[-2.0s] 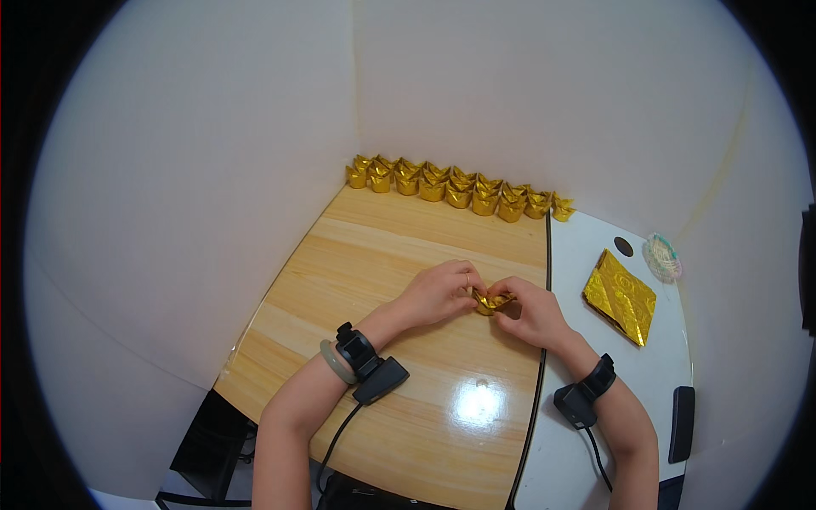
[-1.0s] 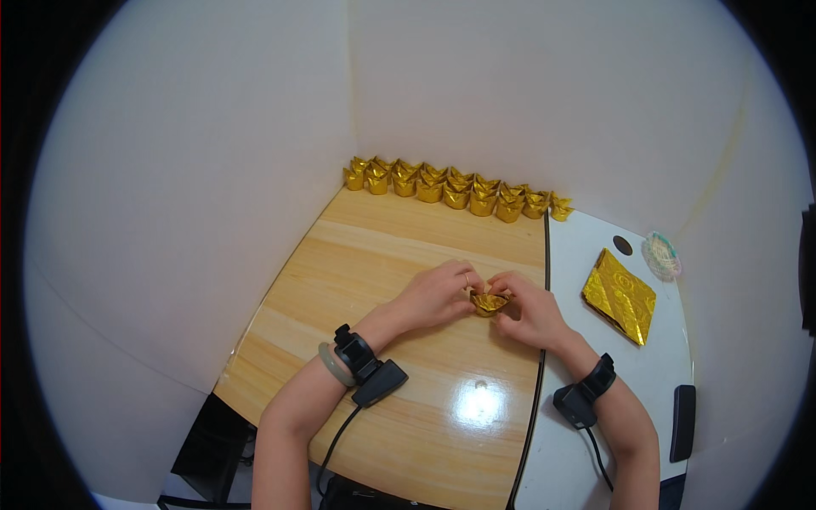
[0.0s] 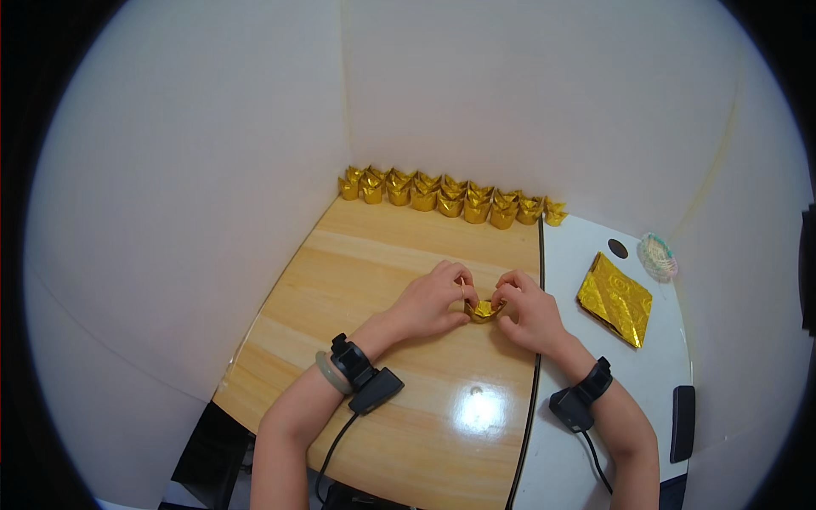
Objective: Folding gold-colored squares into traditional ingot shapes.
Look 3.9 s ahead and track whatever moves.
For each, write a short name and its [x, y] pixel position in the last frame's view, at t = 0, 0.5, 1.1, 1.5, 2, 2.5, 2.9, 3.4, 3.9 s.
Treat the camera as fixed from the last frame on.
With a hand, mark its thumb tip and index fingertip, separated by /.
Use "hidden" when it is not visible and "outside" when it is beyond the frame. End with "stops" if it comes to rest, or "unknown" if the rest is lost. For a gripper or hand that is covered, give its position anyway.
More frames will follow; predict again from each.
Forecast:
gold paper ingot: [482, 311] [481, 311] [480, 307] [527, 230] stops
stack of gold foil squares: [615, 300] [615, 300] [615, 300] [615, 300] [615, 300] [615, 300] [618, 290] [622, 283] [625, 281]
left hand: [466, 320]/[473, 302] [467, 321]/[474, 304] [453, 272]/[454, 269] [457, 281]/[455, 281] [454, 287]/[454, 288] [456, 288]/[456, 288] [449, 283]/[450, 285] stops
right hand: [506, 317]/[501, 301] [508, 314]/[503, 302] [504, 305]/[506, 299] [552, 240]/[552, 235] [549, 223]/[547, 222] [582, 224]/[580, 220] [586, 327]/[606, 284] [596, 298]/[605, 278] [627, 254]/[626, 244]

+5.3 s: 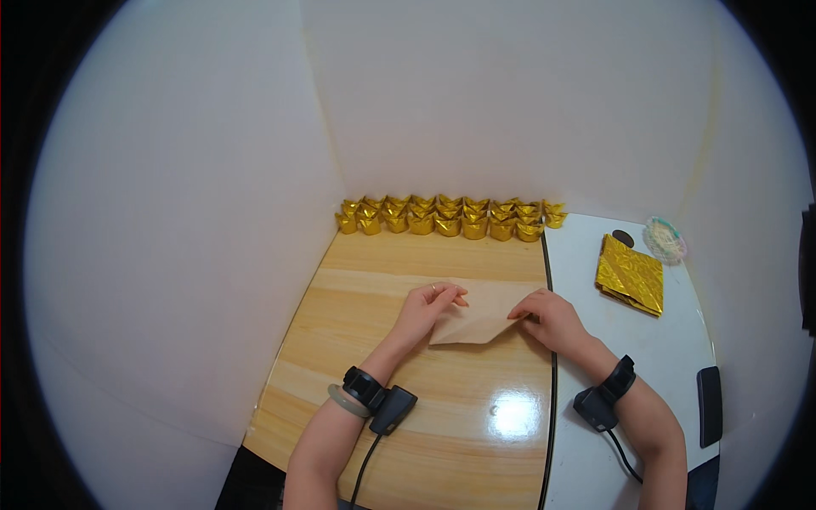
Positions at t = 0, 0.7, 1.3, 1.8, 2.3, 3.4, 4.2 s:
gold foil paper sheet: [477, 314] [488, 305] [490, 309] [489, 311] [489, 309] [491, 307] [508, 337]
left hand: [454, 291]/[463, 291] [453, 311]/[445, 286] [454, 315]/[453, 301] [453, 315]/[451, 301] [455, 316]/[452, 301] [455, 296]/[456, 283] [467, 309]/[476, 302]
right hand: [522, 328]/[515, 320] [539, 282]/[540, 264] [550, 234]/[541, 228] [552, 229]/[545, 228] [521, 312]/[517, 294] [525, 305]/[524, 289] [508, 313]/[495, 301]

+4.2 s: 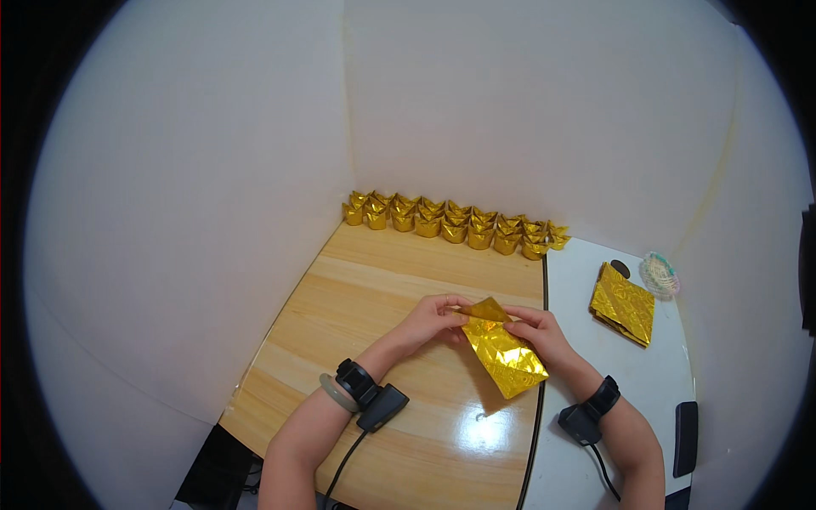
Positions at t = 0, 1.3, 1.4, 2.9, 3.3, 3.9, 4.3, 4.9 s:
gold foil paper sheet: [502, 348] [483, 338] [483, 338] [482, 339] [482, 347] [486, 340] stops
left hand: [466, 316]/[475, 310] [462, 343]/[472, 330] [463, 343]/[474, 327] [458, 350]/[467, 319] [468, 368]/[477, 339] [472, 355]/[472, 340] [469, 334]/[466, 325] [472, 344]/[476, 332]
right hand: [506, 325]/[494, 311] [503, 341]/[506, 321] [502, 342]/[506, 321] [509, 350]/[512, 330] [498, 362]/[500, 341] [499, 355]/[500, 341] [497, 338]/[497, 323] [496, 341]/[504, 324]

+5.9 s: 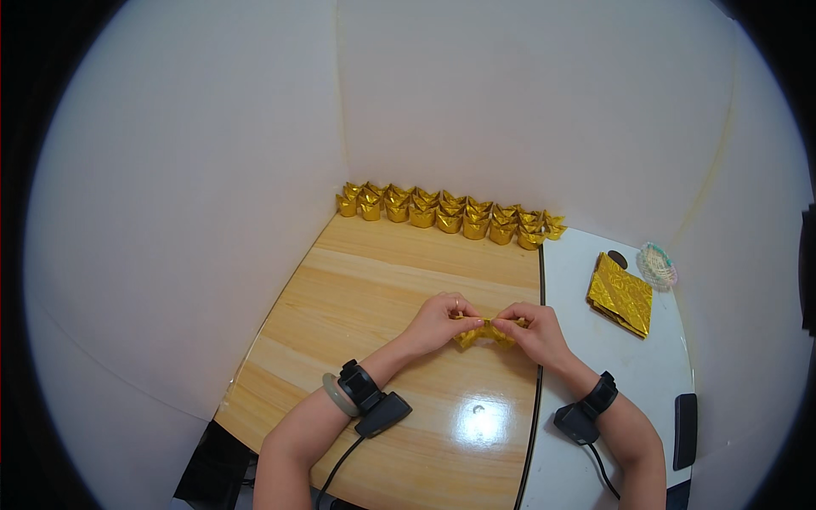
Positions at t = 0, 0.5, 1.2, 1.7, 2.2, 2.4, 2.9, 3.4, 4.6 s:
left hand: [479, 324]/[475, 322] [467, 323]/[467, 313] [473, 343]/[488, 333] [467, 354]/[484, 325] [465, 336]/[475, 320] [462, 325]/[468, 320] [465, 329]/[470, 329] [474, 337]/[477, 323] [467, 328]/[473, 319]
right hand: [497, 325]/[498, 321] [497, 341]/[499, 323] [508, 337]/[509, 322] [486, 354]/[488, 331] [495, 350]/[491, 332] [493, 353]/[489, 340] [486, 349]/[496, 331] [483, 348]/[493, 328] [506, 354]/[496, 346]

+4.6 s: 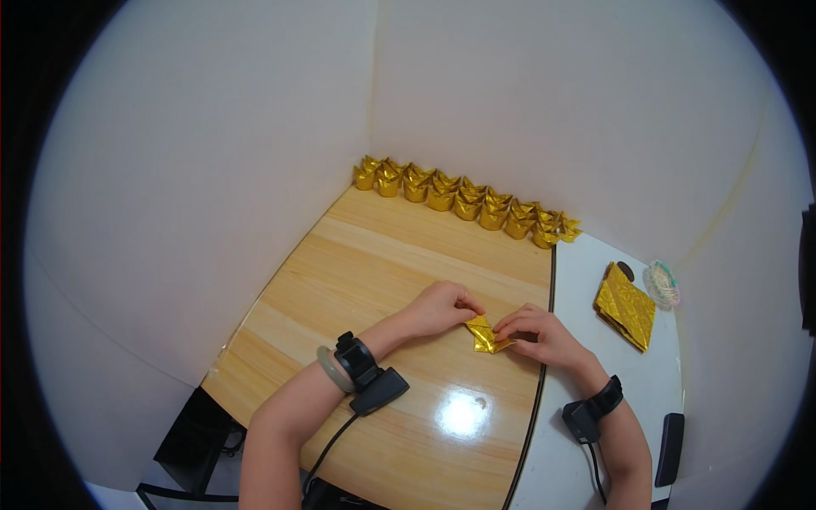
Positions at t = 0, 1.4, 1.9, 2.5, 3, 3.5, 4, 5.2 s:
gold foil paper sheet: [486, 337] [489, 326] [486, 324] [482, 330] [494, 310] [502, 315] [499, 303] [501, 313]
left hand: [474, 317]/[480, 309] [487, 314]/[489, 310] [485, 340]/[484, 314] [480, 332]/[480, 317] [484, 313]/[486, 301] [493, 316]/[492, 320] [492, 305]/[492, 305] [491, 304]/[492, 293]
right hand: [510, 349]/[502, 339] [502, 322]/[502, 311] [501, 334]/[502, 320] [491, 344]/[496, 329] [497, 328]/[503, 310] [507, 311]/[501, 315] [503, 315]/[499, 313] [517, 306]/[500, 300]

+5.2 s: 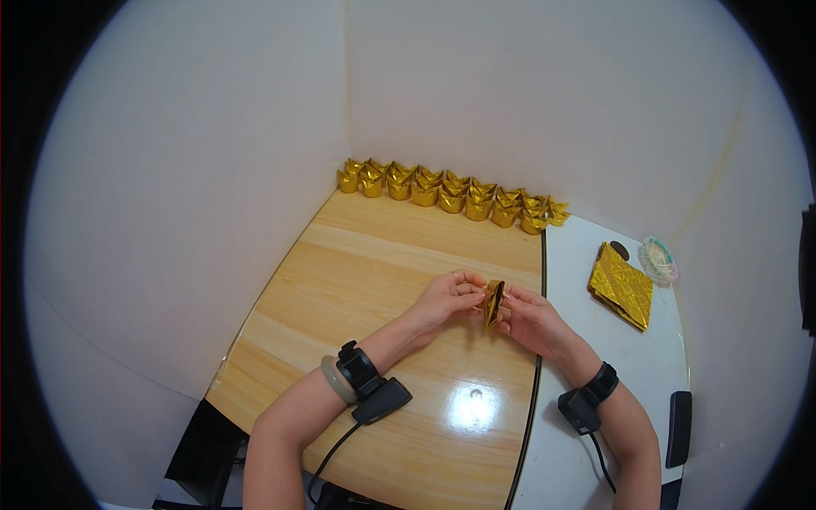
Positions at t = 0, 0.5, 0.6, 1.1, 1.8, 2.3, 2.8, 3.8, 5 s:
left hand: [482, 294]/[483, 283] [482, 293]/[486, 283] [480, 292]/[484, 280] [479, 289]/[485, 281] [480, 289]/[485, 279] [480, 300]/[482, 276] [480, 327]/[487, 308] [471, 320]/[486, 307] [461, 304]/[464, 274]
right hand: [509, 294]/[491, 290] [511, 294]/[496, 295] [515, 291]/[497, 287] [511, 293]/[495, 282] [509, 300]/[498, 288] [517, 291]/[503, 282] [508, 295]/[499, 293] [519, 323]/[510, 309] [512, 318]/[512, 300]

